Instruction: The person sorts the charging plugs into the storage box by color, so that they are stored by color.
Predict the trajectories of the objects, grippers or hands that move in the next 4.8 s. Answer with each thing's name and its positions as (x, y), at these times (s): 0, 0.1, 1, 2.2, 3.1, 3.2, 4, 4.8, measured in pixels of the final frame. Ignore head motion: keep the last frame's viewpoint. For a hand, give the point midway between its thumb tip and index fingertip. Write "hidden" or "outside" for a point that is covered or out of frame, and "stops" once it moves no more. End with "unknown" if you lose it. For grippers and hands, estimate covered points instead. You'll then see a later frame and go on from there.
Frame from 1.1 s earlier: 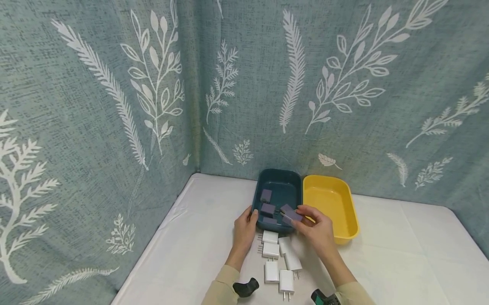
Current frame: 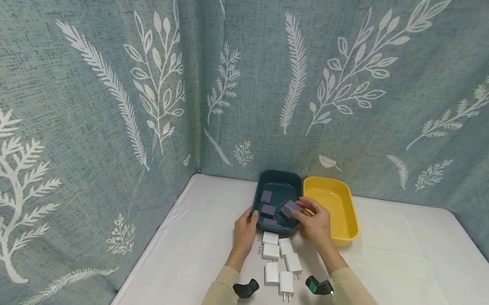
purple charging plug: (294, 207) (294, 206) (287, 221) stops
right hand: (284, 203) (284, 201) (283, 200) (287, 205) (287, 217) (287, 218) (285, 229) (282, 240)

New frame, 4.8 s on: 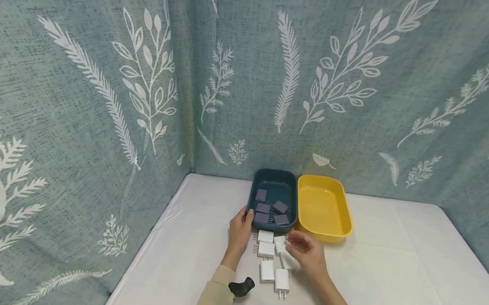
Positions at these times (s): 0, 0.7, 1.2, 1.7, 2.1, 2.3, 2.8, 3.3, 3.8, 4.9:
right hand: (276, 238) (277, 244) (279, 249) (279, 252) (278, 253) (278, 253) (278, 253) (278, 252) (278, 251) (280, 246)

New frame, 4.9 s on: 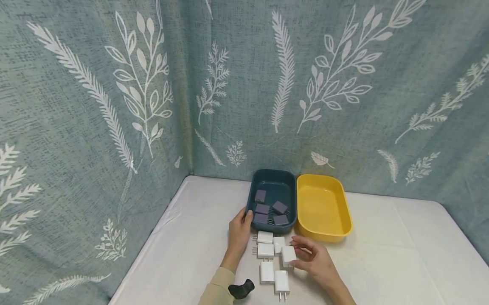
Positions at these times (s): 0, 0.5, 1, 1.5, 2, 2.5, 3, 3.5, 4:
white charging plug: (289, 256) (287, 255) (287, 254) (289, 252) (292, 245) (296, 241) (301, 235) (303, 230) (306, 228)
right hand: (279, 247) (278, 246) (278, 245) (280, 243) (284, 238) (287, 233) (293, 228) (296, 223) (298, 220)

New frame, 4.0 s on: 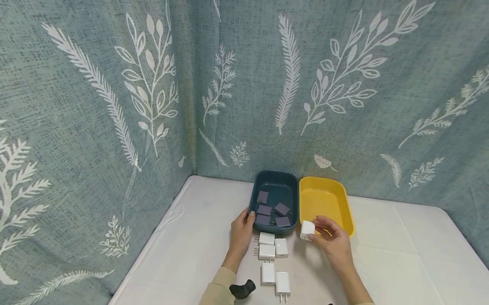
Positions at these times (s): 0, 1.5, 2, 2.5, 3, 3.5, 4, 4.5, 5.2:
white charging plug: (308, 230) (311, 222) (313, 216) (315, 212) (316, 208) (316, 208) (312, 214) stops
right hand: (300, 222) (304, 213) (306, 208) (308, 204) (308, 202) (308, 200) (309, 200) (307, 202) (306, 205)

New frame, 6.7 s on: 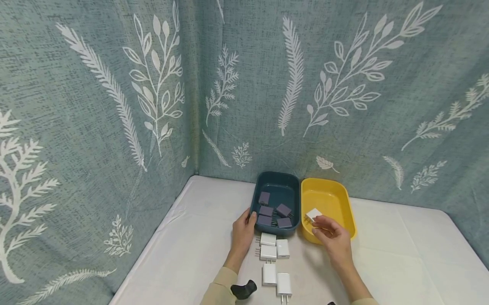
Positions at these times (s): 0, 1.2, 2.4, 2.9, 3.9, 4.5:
right hand: (302, 220) (293, 232) (280, 241) (278, 241) (275, 243) (275, 245)

